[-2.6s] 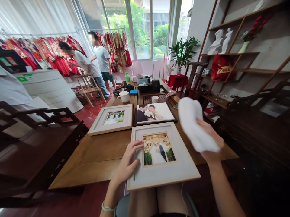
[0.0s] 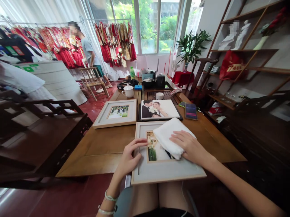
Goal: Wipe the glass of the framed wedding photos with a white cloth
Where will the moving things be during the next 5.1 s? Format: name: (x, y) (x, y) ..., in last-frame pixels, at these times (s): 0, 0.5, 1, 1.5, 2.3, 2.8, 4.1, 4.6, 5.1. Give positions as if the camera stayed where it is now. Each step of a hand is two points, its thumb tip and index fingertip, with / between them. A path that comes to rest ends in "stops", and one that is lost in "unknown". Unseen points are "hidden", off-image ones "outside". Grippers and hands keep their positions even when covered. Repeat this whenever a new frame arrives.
white cloth: (173, 137) (172, 169) (174, 131) (174, 141) (159, 168) (185, 163) (150, 128) (180, 127) (149, 127)
left hand: (139, 154)/(149, 145) (142, 150)/(147, 137) (141, 149)/(147, 138) (142, 147)/(148, 138) (138, 144)/(145, 135) (144, 150)/(150, 140) (142, 150)/(148, 141) (139, 151)/(145, 140) (141, 152)/(147, 142)
right hand: (181, 148)/(169, 141) (189, 178)/(170, 171) (176, 145)/(166, 136) (176, 155)/(161, 140) (151, 202)/(142, 174) (196, 180)/(172, 167) (151, 139)/(141, 133) (179, 137)/(167, 128) (154, 137)/(142, 133)

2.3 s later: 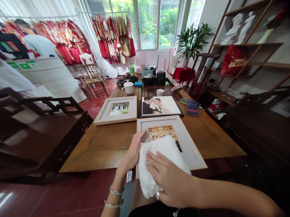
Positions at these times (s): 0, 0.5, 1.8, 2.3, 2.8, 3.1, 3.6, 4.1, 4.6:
white cloth: (161, 163) (186, 158) (151, 124) (181, 123) (151, 123) (185, 121) (180, 131) (186, 123) (173, 147)
left hand: (139, 140)/(146, 131) (146, 145)/(151, 136) (144, 146)/(150, 137) (141, 147)/(146, 135) (142, 148)/(148, 138) (143, 147)/(150, 136) (144, 143)/(151, 134) stops
right hand: (153, 195)/(144, 169) (198, 174)/(174, 162) (153, 135)/(142, 129) (181, 133)/(169, 124) (155, 133)/(143, 129) (186, 132)/(172, 124) (183, 147)/(168, 136) (183, 135)/(173, 124) (176, 163)/(163, 152)

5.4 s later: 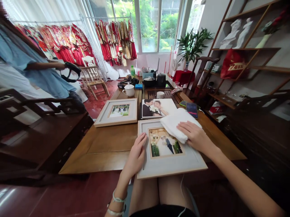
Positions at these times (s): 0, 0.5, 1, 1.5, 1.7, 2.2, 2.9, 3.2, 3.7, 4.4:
white cloth: (179, 124) (176, 153) (178, 134) (183, 130) (171, 146) (191, 151) (169, 162) (184, 129) (153, 123) (187, 161)
left hand: (143, 147)/(149, 136) (143, 146)/(150, 134) (145, 144)/(152, 137) (144, 145)/(151, 138) (145, 144)/(152, 138) (149, 144)/(152, 136) stops
right hand: (186, 135)/(175, 130) (180, 164)/(168, 158) (172, 145)/(165, 133) (180, 143)/(173, 134) (165, 158)/(161, 150) (187, 161)/(180, 158) (167, 178)/(161, 171) (179, 137)/(175, 133) (157, 130)/(148, 127) (191, 176)/(173, 166)

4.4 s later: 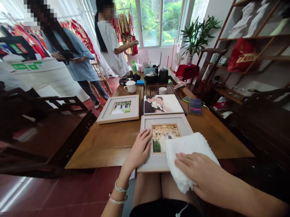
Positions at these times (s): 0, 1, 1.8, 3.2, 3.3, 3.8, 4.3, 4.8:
white cloth: (190, 158) (181, 141) (182, 146) (176, 139) (171, 150) (167, 156) (177, 137) (149, 121)
right hand: (194, 174)/(175, 164) (189, 156)/(172, 145) (188, 162)/(170, 146) (175, 153)/(167, 140) (171, 168)/(163, 153) (154, 174)/(152, 160) (183, 151)/(167, 142) (155, 130)/(142, 125)

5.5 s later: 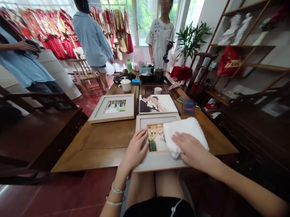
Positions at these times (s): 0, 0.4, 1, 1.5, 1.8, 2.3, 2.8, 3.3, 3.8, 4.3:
white cloth: (185, 136) (175, 127) (168, 156) (164, 140) (174, 156) (174, 117) (178, 121) (172, 122) (178, 145) (174, 116)
right hand: (185, 152)/(172, 141) (173, 138)/(164, 128) (172, 177)/(155, 161) (158, 156)/(152, 138) (177, 175)/(163, 159) (178, 125)/(171, 116) (182, 135)/(170, 125) (179, 132)/(167, 124) (183, 159)/(171, 150) (172, 127)/(164, 114)

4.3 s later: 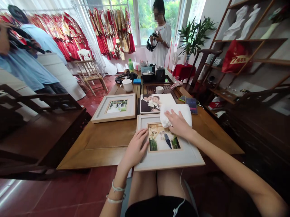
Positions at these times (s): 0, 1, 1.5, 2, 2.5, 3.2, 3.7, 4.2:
white cloth: (175, 116) (184, 136) (181, 130) (177, 145) (166, 112) (176, 161) (164, 146) (171, 149)
right hand: (173, 126)/(165, 114) (183, 152)/(170, 136) (184, 145)/(169, 132) (183, 162)/(164, 145) (166, 123)/(158, 110) (191, 185)/(162, 165) (157, 161)/(153, 149) (173, 163)/(164, 157)

